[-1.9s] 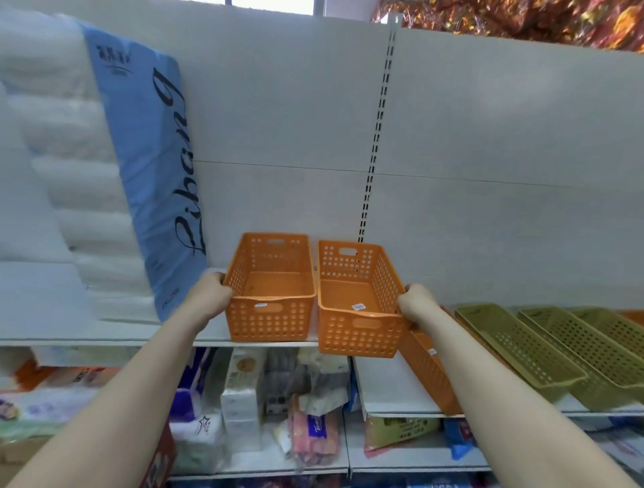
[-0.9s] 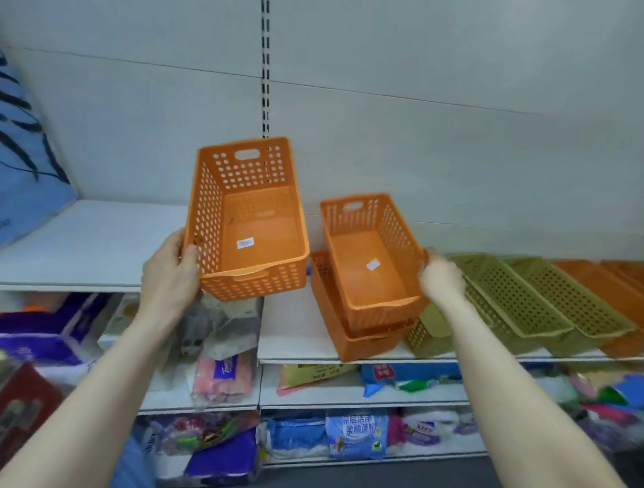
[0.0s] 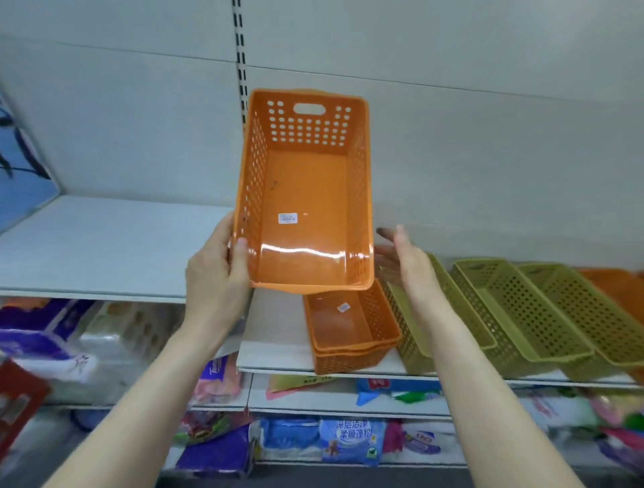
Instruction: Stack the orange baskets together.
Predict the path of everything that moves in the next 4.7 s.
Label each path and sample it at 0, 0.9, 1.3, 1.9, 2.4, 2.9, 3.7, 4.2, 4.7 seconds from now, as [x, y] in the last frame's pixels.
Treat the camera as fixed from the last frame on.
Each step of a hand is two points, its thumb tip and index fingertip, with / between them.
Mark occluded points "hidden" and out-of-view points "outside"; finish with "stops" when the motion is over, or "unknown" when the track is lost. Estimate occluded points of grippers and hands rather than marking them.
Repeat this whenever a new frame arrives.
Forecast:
orange perforated basket: [306, 191] [343, 287] [343, 293] [471, 238] outside outside outside outside outside
orange perforated basket: [348, 320] [348, 320] [341, 330] [490, 254] hidden hidden hidden hidden hidden
orange perforated basket: [347, 360] [347, 360] [346, 372] [400, 275] hidden hidden hidden hidden hidden
left hand: [239, 238]/[246, 209] [304, 299]/[316, 306] [316, 297]/[313, 296] [423, 249]/[416, 230] outside/[643, 312] [639, 319]/[634, 304] [641, 299]/[620, 291] outside/[636, 302] outside/[641, 301]
right hand: [392, 227]/[372, 233] [391, 300]/[385, 283] [391, 318]/[387, 300] [509, 278]/[508, 262] outside outside outside outside outside

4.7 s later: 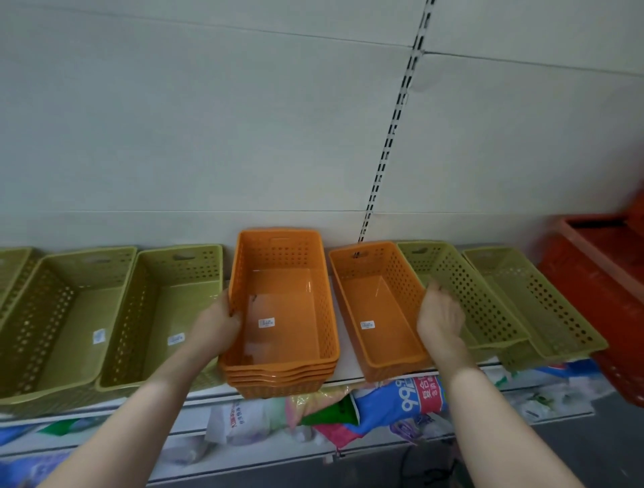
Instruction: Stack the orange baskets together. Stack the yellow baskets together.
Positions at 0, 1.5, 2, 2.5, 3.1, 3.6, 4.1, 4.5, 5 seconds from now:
orange perforated basket: [280, 305] [215, 357] [215, 357] hidden hidden hidden hidden hidden hidden
orange perforated basket: [380, 307] [313, 268] [313, 249] [289, 292] stops
yellow-green perforated basket: [12, 277] [12, 277] [12, 277] [12, 277] [12, 277] [12, 277] [12, 277] outside outside
yellow-green perforated basket: [169, 317] [169, 317] [169, 317] [169, 317] [169, 317] [166, 318] [59, 247] [46, 304] [65, 325]
left hand: [240, 307]/[237, 291] [240, 249]/[245, 230] [209, 234]/[231, 238] [248, 277]/[248, 262] [92, 349]/[90, 333] [44, 397]/[55, 400] outside outside outside
right hand: [439, 300]/[434, 290] [394, 256]/[382, 238] [369, 242]/[357, 223] [316, 282]/[328, 247] [190, 302]/[187, 272] [208, 326]/[205, 285] [130, 263]/[136, 234] [107, 310]/[112, 290] [106, 313]/[122, 290]

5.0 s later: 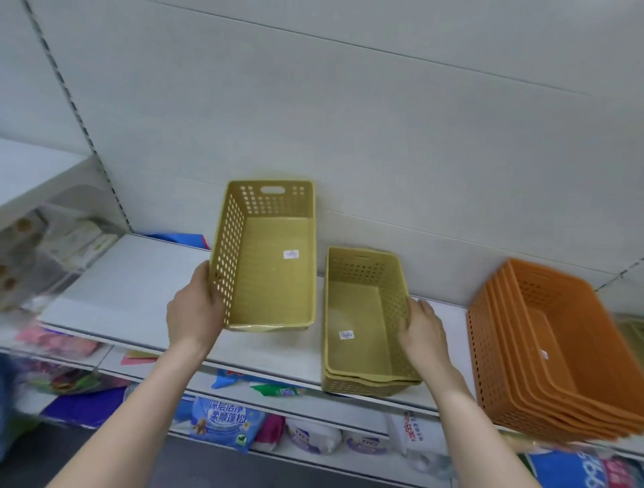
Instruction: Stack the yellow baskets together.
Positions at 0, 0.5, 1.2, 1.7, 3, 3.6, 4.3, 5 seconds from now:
yellow-green perforated basket: [267, 255] [379, 241] [386, 316] [412, 377] outside outside outside outside
yellow-green perforated basket: [364, 386] [364, 386] [383, 391] hidden hidden hidden hidden hidden
yellow-green perforated basket: [366, 317] [380, 356] [385, 384] hidden hidden hidden hidden hidden
left hand: [211, 284]/[213, 265] [297, 250]/[305, 247] [345, 291]/[345, 294] [353, 354]/[368, 333] outside outside outside outside
right hand: [405, 317]/[407, 298] [427, 257]/[429, 229] [407, 323]/[416, 295] [457, 393]/[466, 356] outside outside outside outside

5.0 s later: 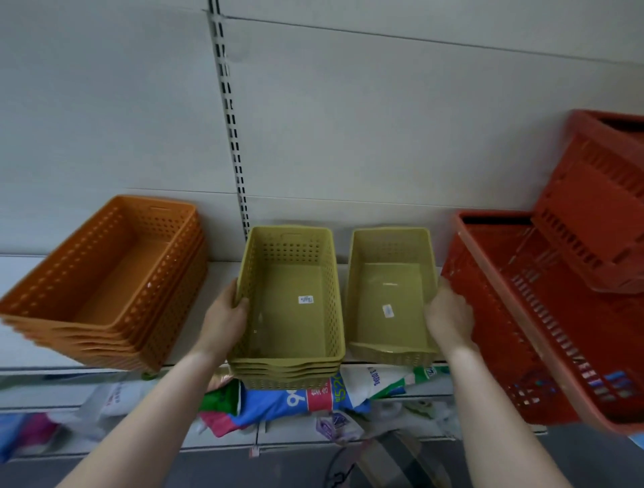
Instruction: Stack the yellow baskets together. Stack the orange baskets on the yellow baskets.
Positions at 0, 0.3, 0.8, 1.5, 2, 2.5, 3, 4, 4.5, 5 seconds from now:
orange perforated basket: [126, 357] [126, 357] [126, 357] [126, 357] [126, 357] [145, 365] [145, 356] [182, 233] [321, 255] [329, 268]
orange perforated basket: [109, 267] [109, 267] [109, 267] [109, 267] [109, 267] [117, 269] [133, 289] [169, 105] [330, 168] [333, 204]
yellow-green perforated basket: [287, 382] [287, 382] [287, 382] [316, 315] stops
yellow-green perforated basket: [392, 294] [403, 201] [291, 288] [329, 256] [317, 262] stops
left hand: [247, 297]/[247, 277] [240, 277]/[251, 277] [237, 288]/[248, 288] [251, 295]/[255, 256] [155, 262]/[164, 234] [56, 279]/[66, 263] [45, 263]/[57, 247] outside/[26, 73] [237, 159]/[230, 152] [262, 205]/[252, 197]
right hand: [438, 299]/[436, 289] [455, 226]/[459, 211] [346, 294]/[342, 281] [349, 222]/[340, 214] [271, 247]/[265, 225] [140, 303]/[142, 262] [159, 296]/[217, 283] [287, 139]/[250, 150] [423, 199]/[411, 182] [407, 226]/[397, 216]

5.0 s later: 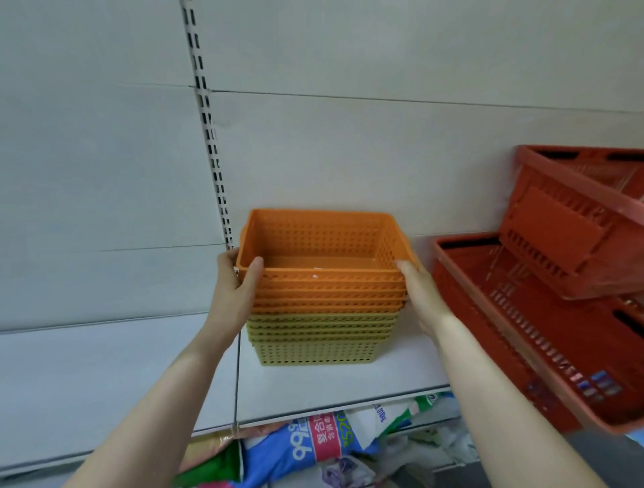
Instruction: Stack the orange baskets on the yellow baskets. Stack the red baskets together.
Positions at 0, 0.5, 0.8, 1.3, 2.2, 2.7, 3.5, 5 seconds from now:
red shopping basket: [582, 219] [582, 219] [582, 219] outside [596, 259] [539, 320] [557, 332] [555, 315]
red shopping basket: [538, 327] [538, 327] [538, 327] [598, 338] [629, 418] [613, 431] [596, 437] outside
left hand: [259, 258]/[247, 250] [281, 260]/[280, 240] [398, 261]/[403, 235] [535, 328]/[499, 294] [534, 319]/[537, 323] [509, 317]/[508, 309] [568, 342]/[530, 314] outside
right hand: [396, 262]/[385, 253] [453, 256]/[446, 255] outside outside outside [627, 300]/[617, 291] outside outside

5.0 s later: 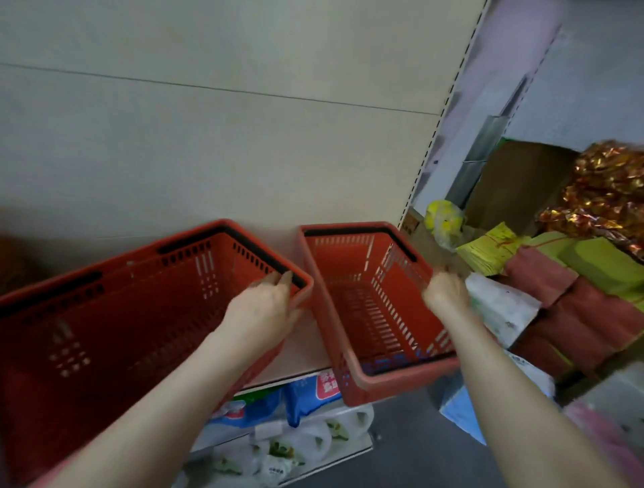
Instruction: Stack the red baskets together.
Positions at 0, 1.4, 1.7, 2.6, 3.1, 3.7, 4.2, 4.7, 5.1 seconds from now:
red shopping basket: [131, 332] [66, 326] [66, 326] [66, 326] [198, 352] [190, 384] [207, 406] hidden hidden
red shopping basket: [247, 377] [188, 394] [188, 394] [188, 394] [207, 378] [210, 409] [238, 426] hidden hidden
red shopping basket: [377, 307] [334, 239] [182, 238] [176, 252] [195, 286] [190, 312] [210, 326] [221, 438] outside
left hand: [301, 305]/[289, 275] [209, 273]/[213, 254] [68, 313]/[85, 302] outside/[0, 291] [45, 313]/[38, 309] [156, 346]/[143, 362] [161, 352]/[92, 378] outside unknown
right hand: [430, 287]/[441, 270] [448, 112]/[454, 106] [242, 52]/[261, 50] [319, 244]/[333, 212] [309, 266]/[311, 251] [319, 301]/[329, 290] [239, 259]/[237, 241] [246, 339]/[224, 332] outside

